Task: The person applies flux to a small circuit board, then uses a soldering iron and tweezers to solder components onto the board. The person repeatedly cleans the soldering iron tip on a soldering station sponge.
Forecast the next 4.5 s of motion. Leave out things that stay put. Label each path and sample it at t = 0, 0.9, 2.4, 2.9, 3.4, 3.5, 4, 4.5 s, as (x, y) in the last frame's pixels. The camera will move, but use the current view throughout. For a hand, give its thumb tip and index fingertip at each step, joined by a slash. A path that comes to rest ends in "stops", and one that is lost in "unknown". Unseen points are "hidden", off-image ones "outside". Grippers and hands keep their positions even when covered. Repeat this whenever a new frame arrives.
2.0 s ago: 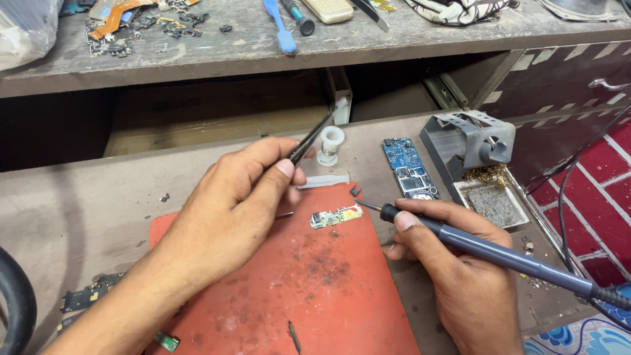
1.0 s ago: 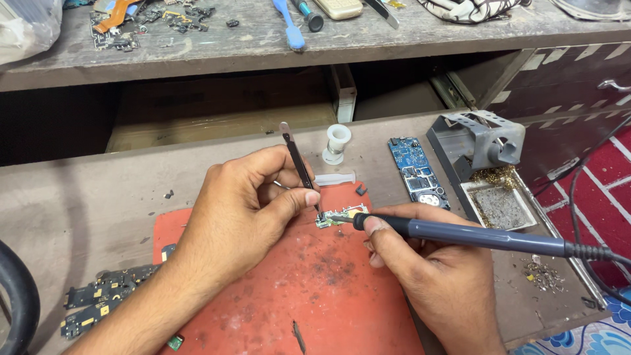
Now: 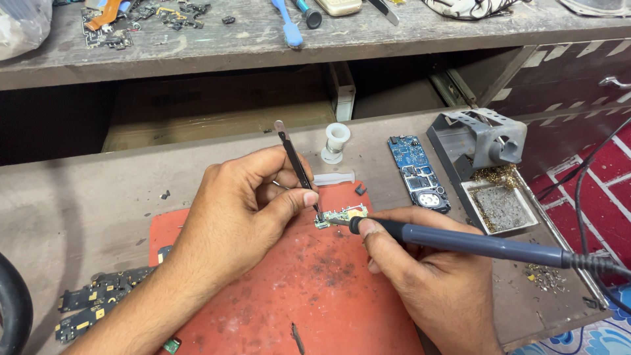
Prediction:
blue-grey soldering iron: (461, 242) (455, 256) (456, 256) (456, 256) (458, 253) (459, 253) (454, 251) (451, 257)
right hand: (368, 226)/(366, 223) (368, 240)/(364, 221) (369, 239)/(364, 223) (368, 239)/(365, 221) (369, 238)/(367, 219) (371, 236)/(369, 219) (370, 236)/(368, 219) (364, 237)/(364, 220)

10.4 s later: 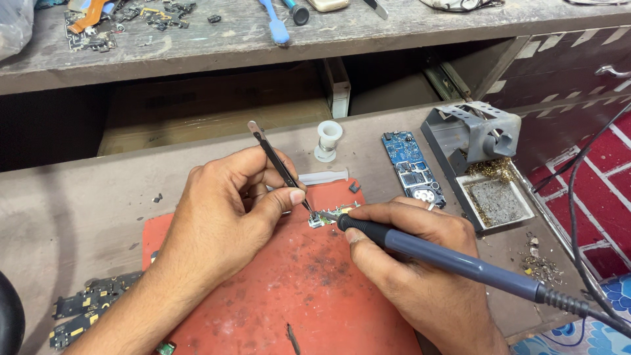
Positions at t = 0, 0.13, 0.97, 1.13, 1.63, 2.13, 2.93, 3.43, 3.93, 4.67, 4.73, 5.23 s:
black metal tweezers: (282, 169) (282, 168) (281, 169) (281, 169) (281, 169) (282, 169) (282, 169) (280, 164) (291, 177) stops

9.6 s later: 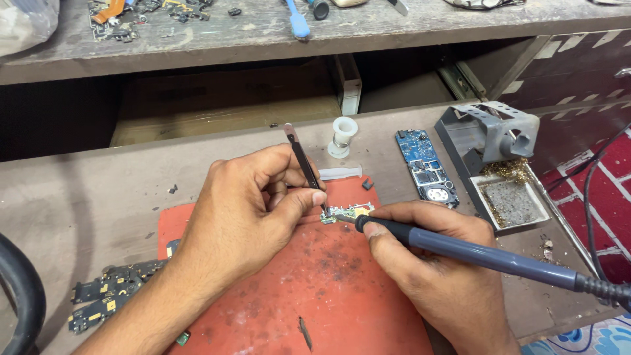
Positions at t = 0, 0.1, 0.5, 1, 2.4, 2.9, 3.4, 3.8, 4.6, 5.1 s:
blue-grey soldering iron: (467, 252) (467, 254) (466, 254) (462, 254) (456, 262) stops

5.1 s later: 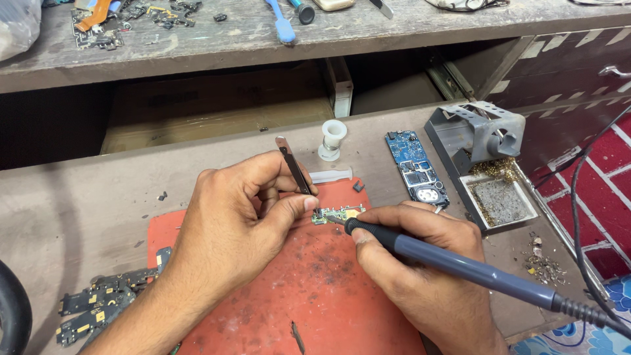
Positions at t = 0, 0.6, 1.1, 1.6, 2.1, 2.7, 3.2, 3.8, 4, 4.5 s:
black metal tweezers: (299, 176) (299, 175) (299, 176) (298, 175) (297, 176) (295, 174) (296, 177) (283, 174) (283, 174) (290, 178)

